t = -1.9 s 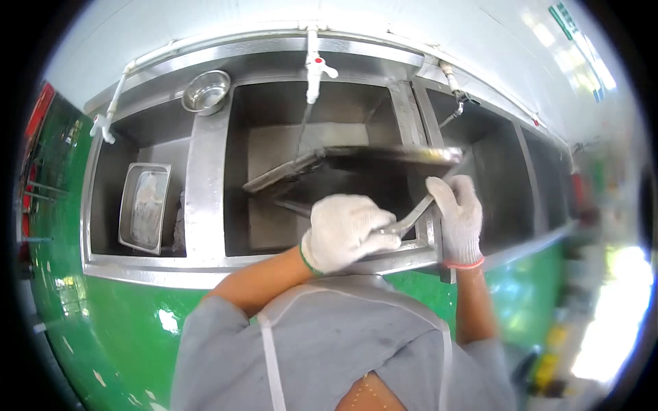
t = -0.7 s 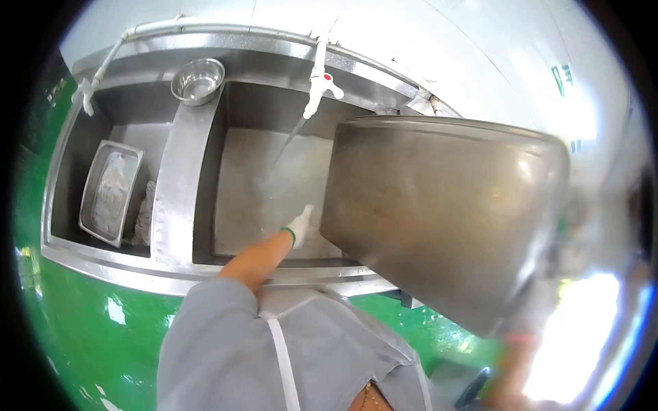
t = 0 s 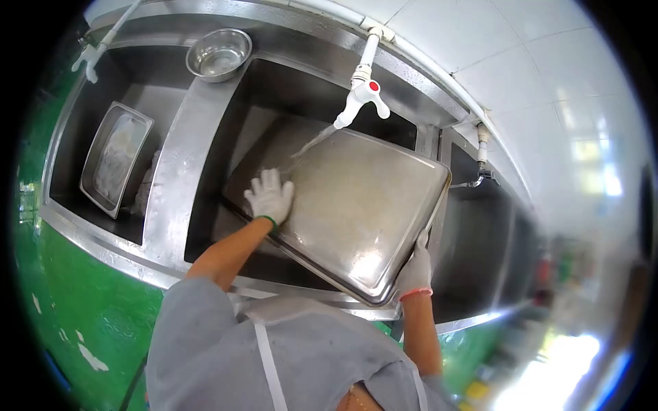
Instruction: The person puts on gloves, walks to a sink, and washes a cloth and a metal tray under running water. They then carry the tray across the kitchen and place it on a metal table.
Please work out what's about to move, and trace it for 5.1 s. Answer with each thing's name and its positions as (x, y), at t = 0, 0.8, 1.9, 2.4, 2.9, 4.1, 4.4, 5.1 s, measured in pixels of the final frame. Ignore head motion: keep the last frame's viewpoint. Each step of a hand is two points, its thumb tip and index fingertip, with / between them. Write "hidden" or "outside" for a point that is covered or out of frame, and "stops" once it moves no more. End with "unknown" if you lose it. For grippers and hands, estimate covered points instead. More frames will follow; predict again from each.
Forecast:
large rectangular metal tray: (344, 211) (349, 184) (351, 177) (356, 178) (346, 188) (340, 208) (366, 230) (461, 334)
left hand: (291, 187)/(275, 172) (375, 192)/(377, 169) (362, 117)/(352, 105) (380, 269)/(402, 261) (245, 213)/(246, 199) (233, 192)/(224, 198) (255, 202)/(262, 213) (365, 214)/(389, 233)
right hand: (427, 233)/(401, 231) (423, 209)/(408, 214) (422, 202)/(410, 211) (431, 199)/(415, 200) (433, 206)/(419, 205) (423, 247)/(411, 249) (446, 295)/(432, 290) outside

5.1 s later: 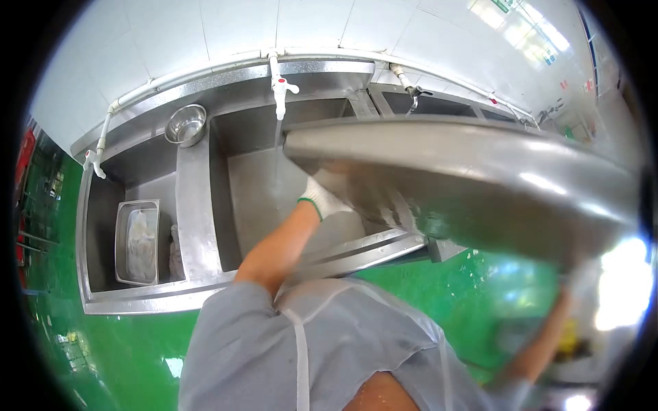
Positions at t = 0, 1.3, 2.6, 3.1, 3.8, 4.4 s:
large rectangular metal tray: (452, 185) (335, 208) (341, 216) (301, 246) (316, 241) (149, 405)
left hand: (327, 158)/(357, 164) (249, 134)/(240, 123) (235, 187)/(221, 187) (171, 239)/(168, 233) (195, 311)/(194, 306) (200, 405)/(205, 397)
right hand: (592, 245)/(588, 228) (413, 271)/(411, 259) (423, 272)/(421, 265) (408, 254)/(408, 250) (483, 184)/(477, 172) outside

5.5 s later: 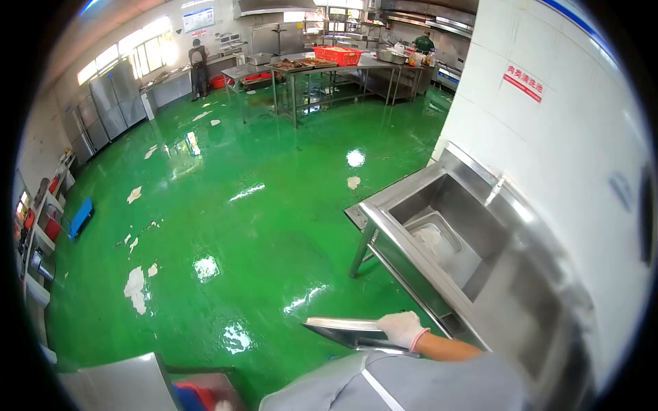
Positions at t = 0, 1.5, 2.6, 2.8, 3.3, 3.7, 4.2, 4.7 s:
large rectangular metal tray: (355, 334) (166, 191) (184, 142) (189, 138) (200, 125) (204, 119) (202, 105) (196, 111)
left hand: (224, 384)/(223, 386) (161, 188)/(166, 189) (181, 139)/(181, 144) (183, 137)/(182, 141) (192, 124)/(191, 128) (192, 119)/(191, 122) (197, 105)/(199, 105) (193, 110)/(196, 111)
right hand: (390, 328)/(388, 328) (197, 147)/(202, 149) (236, 122)/(235, 125) (243, 131)/(245, 136) (246, 144)/(249, 147) (255, 115)/(257, 117) (250, 117)/(252, 119) (248, 111)/(249, 113)

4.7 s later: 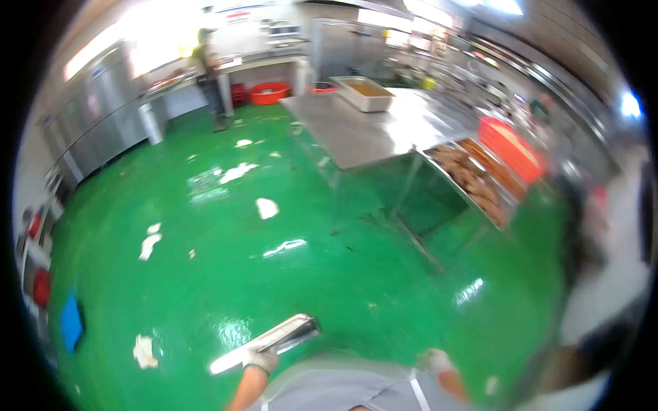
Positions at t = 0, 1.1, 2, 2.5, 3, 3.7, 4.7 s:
large rectangular metal tray: (267, 344) (278, 341) (259, 335) (251, 303) (240, 240) (228, 171) (230, 121)
left hand: (257, 343)/(262, 335) (255, 334)/(262, 330) (242, 336)/(247, 330) (224, 304)/(227, 299) (225, 235)/(228, 233) (202, 166)/(205, 169) (217, 119)/(217, 119)
right hand: (423, 362)/(420, 357) (413, 378)/(413, 376) (410, 332)/(411, 332) (397, 277)/(394, 278) (375, 241)/(373, 244) (306, 119)/(304, 122) (295, 113)/(297, 114)

